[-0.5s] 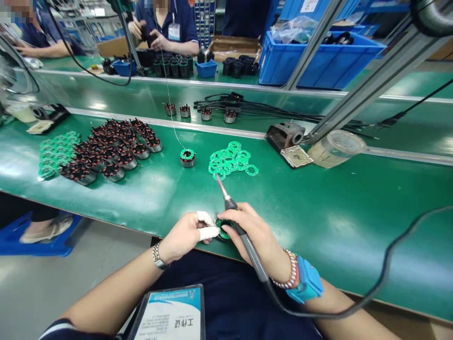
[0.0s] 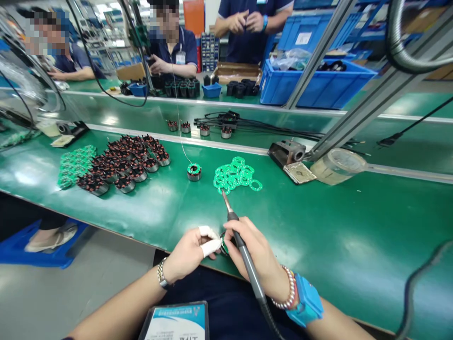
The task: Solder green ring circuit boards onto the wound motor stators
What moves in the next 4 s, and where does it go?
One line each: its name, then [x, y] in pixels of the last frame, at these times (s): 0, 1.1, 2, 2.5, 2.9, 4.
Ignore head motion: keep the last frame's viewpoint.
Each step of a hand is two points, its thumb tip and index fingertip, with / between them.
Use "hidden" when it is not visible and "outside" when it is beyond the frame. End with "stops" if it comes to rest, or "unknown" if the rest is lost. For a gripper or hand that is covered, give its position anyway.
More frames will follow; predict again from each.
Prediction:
soldering iron: [242, 247] [291, 281] [253, 252] [250, 255] [249, 254] [256, 247]
left hand: [227, 241]/[221, 244] [223, 240]/[220, 243] [224, 238]/[220, 242] [218, 244]/[220, 237] [214, 242]/[217, 242] [220, 231]/[222, 229]
right hand: [229, 236]/[222, 228] [257, 261]/[245, 256] [231, 254]/[233, 230] [230, 249]/[229, 233] [231, 250]/[229, 234] [235, 248]/[236, 229]

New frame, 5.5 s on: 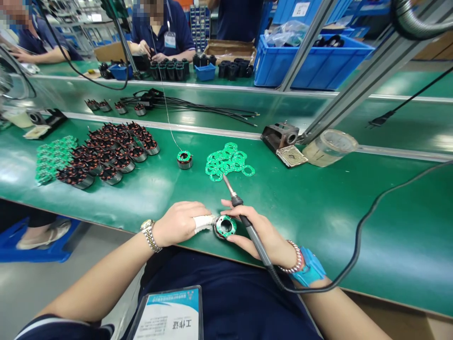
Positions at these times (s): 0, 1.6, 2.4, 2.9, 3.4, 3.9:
soldering iron: [249, 229] [314, 193] [298, 195] [289, 196] [256, 168] [247, 224]
stator with green ring board: [224, 227] hidden [146, 110] stops
stator with green ring board: [184, 160] [197, 151] [153, 113] stops
wound motor stator: [151, 147] [151, 147] [151, 147] [156, 152] [159, 174] [191, 212]
wound motor stator: hidden hidden hidden [154, 144] [161, 159] [161, 159]
green ring circuit board: [248, 170] [248, 170] [248, 170] [248, 170] [248, 165] [235, 216]
left hand: [209, 222]/[215, 221] [196, 166]/[198, 137] [200, 131]/[197, 114] [165, 158]/[159, 147] [160, 183]/[161, 178] [186, 232]/[185, 203]
right hand: [229, 235]/[228, 215] [287, 191]/[295, 175] unknown

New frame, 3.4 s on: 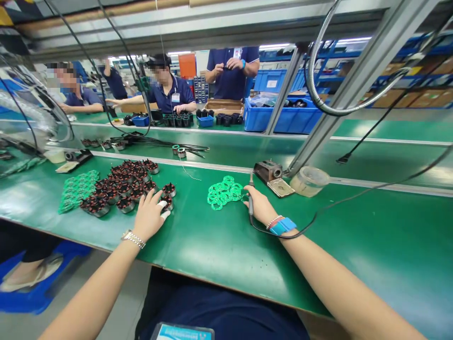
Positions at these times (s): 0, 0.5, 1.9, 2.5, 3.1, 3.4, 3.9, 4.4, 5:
soldering iron: [251, 198] [245, 250] [251, 261] [265, 264] [283, 267] [281, 265] [280, 265] [281, 264] [285, 263]
wound motor stator: [166, 203] [194, 240] [207, 254] [209, 260] stops
green ring circuit board: [244, 195] [235, 244] [229, 252] stops
left hand: [167, 212]/[168, 206] [190, 259]/[190, 229] [210, 266]/[209, 240] [216, 269]/[216, 245] [218, 266]/[218, 242] stops
right hand: [248, 201]/[242, 189] [241, 248]/[228, 237] [236, 255]/[233, 247] [249, 254]/[243, 251] [256, 257]/[251, 256] [256, 256]/[251, 255] [255, 256]/[249, 255] [256, 255]/[250, 254] [260, 252]/[257, 244]

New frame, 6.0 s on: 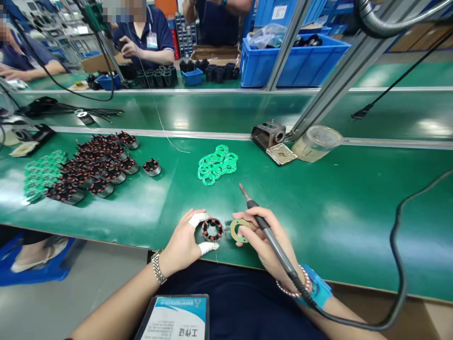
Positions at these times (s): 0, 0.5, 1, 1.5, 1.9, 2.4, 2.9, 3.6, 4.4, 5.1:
soldering iron: [269, 234] [259, 230] [235, 234] [231, 240] [228, 237] [250, 234] [258, 247] [258, 251] [235, 239] [238, 243]
green ring circuit board: [241, 230] [234, 222] [216, 230] [216, 230] [215, 228] [216, 228] [214, 227] [216, 230] stops
left hand: [215, 243]/[210, 217] [219, 243]/[213, 219] [216, 241]/[213, 217] [215, 241]/[213, 217] [209, 240]/[213, 216] [207, 240]/[210, 211] [215, 240]/[212, 217] [218, 240]/[215, 220] [203, 231]/[202, 223] [216, 223]/[211, 226]
right hand: [241, 228]/[246, 214] [232, 226]/[236, 210] [207, 241]/[211, 215] [210, 240]/[207, 221] [209, 235]/[206, 218] [226, 234]/[225, 216] [237, 236]/[233, 226] [237, 241]/[234, 230] [219, 244]/[216, 219] [222, 236]/[214, 226]

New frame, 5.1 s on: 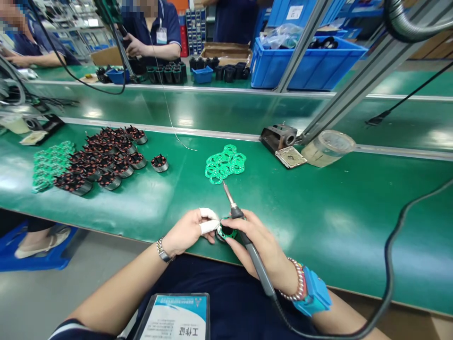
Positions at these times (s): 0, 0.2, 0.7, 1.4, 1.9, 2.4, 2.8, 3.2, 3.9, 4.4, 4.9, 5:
soldering iron: [248, 244] [255, 250] [292, 259] [293, 258] [252, 238] [251, 242] [249, 244] [285, 252] [294, 255] [274, 244] [254, 240] [252, 241]
left hand: [224, 223]/[218, 225] [223, 221]/[217, 224] [222, 220]/[216, 224] [222, 219]/[215, 223] [221, 219]/[217, 222] [223, 235]/[221, 235] [223, 227]/[219, 232] [220, 227]/[216, 230] [220, 227]/[215, 230] [221, 225]/[215, 230] [220, 247]/[222, 246] [222, 244]/[221, 245]
right hand: [230, 236]/[223, 225] [236, 240]/[230, 230] [257, 238]/[246, 236] [258, 238]/[247, 234] [232, 236]/[225, 220] [231, 236]/[230, 220] [230, 233]/[224, 226] [253, 236]/[245, 225] [255, 238]/[243, 236] [246, 232]/[237, 227] [233, 240]/[227, 223] [231, 241]/[228, 224]

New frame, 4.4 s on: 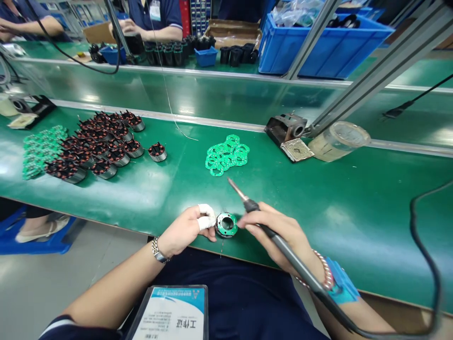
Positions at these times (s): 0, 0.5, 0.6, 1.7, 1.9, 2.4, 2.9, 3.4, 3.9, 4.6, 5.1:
soldering iron: [277, 241] [255, 235] [253, 236] [264, 245] [286, 264] [295, 276] [317, 275] [367, 171] [251, 239] stops
left hand: [220, 218]/[214, 223] [219, 240]/[221, 239] [221, 237]/[220, 238] [220, 224]/[215, 227] [219, 224]/[214, 227] [218, 225]/[214, 228] [217, 224]/[214, 228] [217, 223]/[214, 224] [215, 228]/[216, 221] [206, 233]/[215, 228] [209, 237]/[219, 226]
right hand: [247, 226]/[239, 221] [232, 233]/[227, 216] [230, 235]/[229, 217] [239, 228]/[234, 226] [254, 242]/[245, 231] [257, 251]/[242, 247] [273, 247]/[258, 241] [352, 152]/[349, 146] [227, 239]/[231, 219] stops

